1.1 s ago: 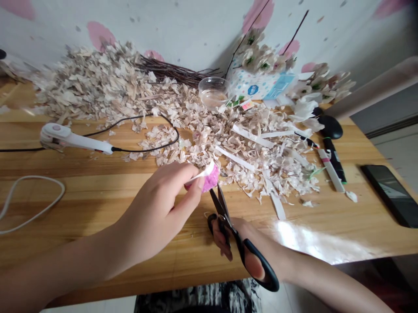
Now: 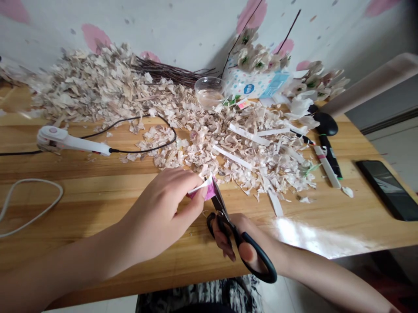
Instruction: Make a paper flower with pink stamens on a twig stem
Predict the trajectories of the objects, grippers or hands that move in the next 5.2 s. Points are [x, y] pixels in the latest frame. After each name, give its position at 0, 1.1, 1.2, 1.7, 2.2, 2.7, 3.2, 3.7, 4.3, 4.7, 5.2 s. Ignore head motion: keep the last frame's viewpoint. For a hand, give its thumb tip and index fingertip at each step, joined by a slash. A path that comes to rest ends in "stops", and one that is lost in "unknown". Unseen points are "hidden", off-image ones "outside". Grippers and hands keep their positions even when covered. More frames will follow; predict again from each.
pink fringed paper strip with white edge: [206, 190] [208, 191] [208, 187] [210, 177] [205, 182] [206, 198] [206, 198] [203, 197] [208, 191] [217, 187] [209, 181]
left hand: [201, 188]/[196, 205] [200, 189]/[197, 205] [200, 188]/[196, 204] [198, 177]/[190, 201] [194, 186]/[190, 203] [200, 197]/[194, 219] [203, 196]/[196, 217] [201, 195]/[196, 213] [204, 193]/[197, 209] [203, 192]/[201, 208] [199, 184]/[192, 204]
right hand: [253, 260]/[231, 246] [275, 270]/[226, 251] [273, 269]/[226, 250] [267, 275]/[226, 251] [253, 274]/[226, 252] [260, 287]/[229, 258] [258, 279]/[230, 257] [246, 268]/[233, 254] [248, 265]/[234, 249] [272, 270]/[226, 241] [267, 280]/[228, 249]

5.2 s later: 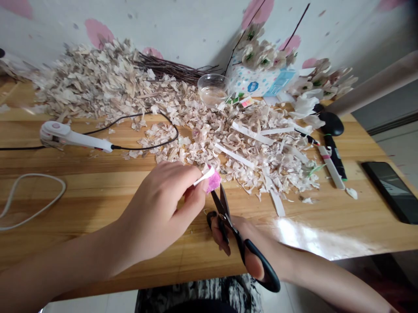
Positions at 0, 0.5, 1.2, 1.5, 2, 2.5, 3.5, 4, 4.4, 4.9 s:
left hand: [201, 182]/[193, 201] [202, 187]/[200, 205] [205, 185]/[203, 200] [209, 185]/[205, 198] [206, 187]/[205, 202] [206, 184]/[204, 198] [207, 186]/[201, 207] [208, 185]/[205, 204] stops
right hand: [269, 279]/[229, 247] [258, 266]/[229, 248] [248, 254]/[230, 246] [242, 254]/[228, 244] [261, 262]/[228, 245] [264, 266]/[226, 250] [255, 255]/[230, 248] [252, 255]/[232, 249] [248, 254]/[229, 245] [269, 260]/[226, 244]

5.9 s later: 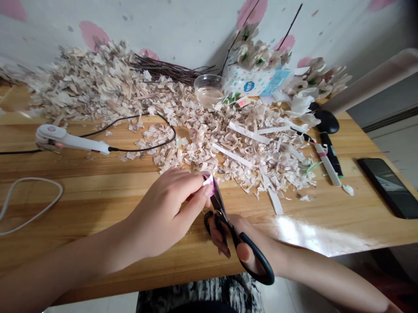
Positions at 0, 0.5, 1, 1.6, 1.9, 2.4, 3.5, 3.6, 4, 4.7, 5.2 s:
black scissors: [229, 227] [229, 228] [229, 227] [228, 228] [227, 230] [228, 229] [228, 228] [228, 228] [231, 232] [253, 188] [252, 185]
pink fringed paper strip with white edge: [209, 183] [208, 183] [210, 184] [208, 181] [205, 180] [206, 183] [206, 185] [206, 185] [201, 187] [181, 207] [189, 228]
left hand: [208, 187]/[203, 209] [209, 185]/[205, 208] [206, 183]/[205, 201] [201, 181]/[195, 203] [200, 183]/[195, 202] [201, 187]/[197, 203] [201, 184]/[198, 202] [202, 184]/[198, 202] [195, 187]/[190, 209] [166, 216]/[165, 233] [177, 237]/[177, 253]
right hand: [251, 259]/[225, 246] [243, 251]/[229, 248] [239, 247]/[227, 243] [259, 266]/[223, 248] [252, 264]/[223, 250] [251, 262]/[224, 248] [239, 252]/[229, 247] [238, 251]/[229, 247] [267, 267]/[227, 254] [250, 192]/[259, 191] [195, 212]/[195, 209]

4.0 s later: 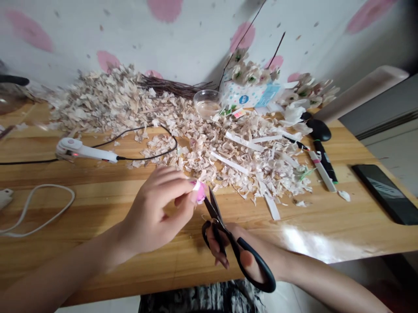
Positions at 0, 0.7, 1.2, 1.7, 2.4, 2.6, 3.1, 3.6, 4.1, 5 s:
black scissors: [227, 233] [251, 194] [249, 191] stops
pink fringed paper strip with white edge: [199, 191] [182, 210] [189, 229] [189, 217] [186, 213] [186, 214] [187, 221] [187, 223] [188, 222] [186, 219]
left hand: [194, 191]/[190, 210] [169, 218]/[167, 234] [179, 237]/[178, 253] [188, 219]/[188, 204] [186, 210]/[186, 215] [186, 210]/[185, 214] [187, 215]/[185, 220] [188, 215]/[186, 222] [187, 215]/[186, 221] [190, 217]/[187, 217]
right hand: [254, 260]/[224, 255] [248, 198]/[257, 197] [194, 214]/[194, 213] [186, 216]/[191, 214] [188, 212]/[189, 213] [190, 210]/[192, 214] [189, 212]/[193, 216] [189, 216]/[189, 217] [192, 214]/[190, 215] [189, 213]/[191, 218]

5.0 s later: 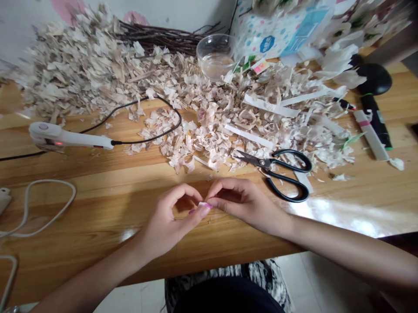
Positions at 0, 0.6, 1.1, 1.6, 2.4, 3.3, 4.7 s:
right hand: [206, 203]/[209, 207] [206, 205]/[209, 208] [206, 207]/[206, 209] [207, 218]/[210, 211] [205, 212]/[206, 215] [204, 217]/[211, 211] [205, 207]/[204, 212]

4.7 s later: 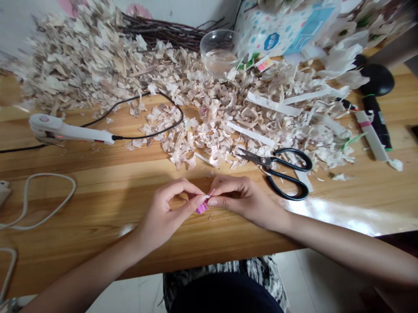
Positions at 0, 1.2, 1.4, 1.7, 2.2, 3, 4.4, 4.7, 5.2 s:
pink fringed paper strip with white edge: [202, 204] [208, 219] [208, 218] [208, 218] [205, 214] [203, 209] [206, 210] [204, 204] [205, 208]
left hand: [204, 197]/[204, 204] [209, 211]/[209, 216] [208, 211]/[209, 215] [209, 212]/[210, 216] [207, 205]/[207, 211] [206, 201]/[205, 211] [208, 201]/[206, 211] [203, 197]/[201, 202] [204, 201]/[204, 209]
right hand: [207, 203]/[205, 207] [214, 237]/[218, 223] [214, 237]/[219, 221] [210, 231]/[221, 220] [211, 224]/[216, 206] [207, 212]/[202, 216] [210, 223]/[215, 210] [211, 205]/[216, 205] [208, 207]/[207, 208]

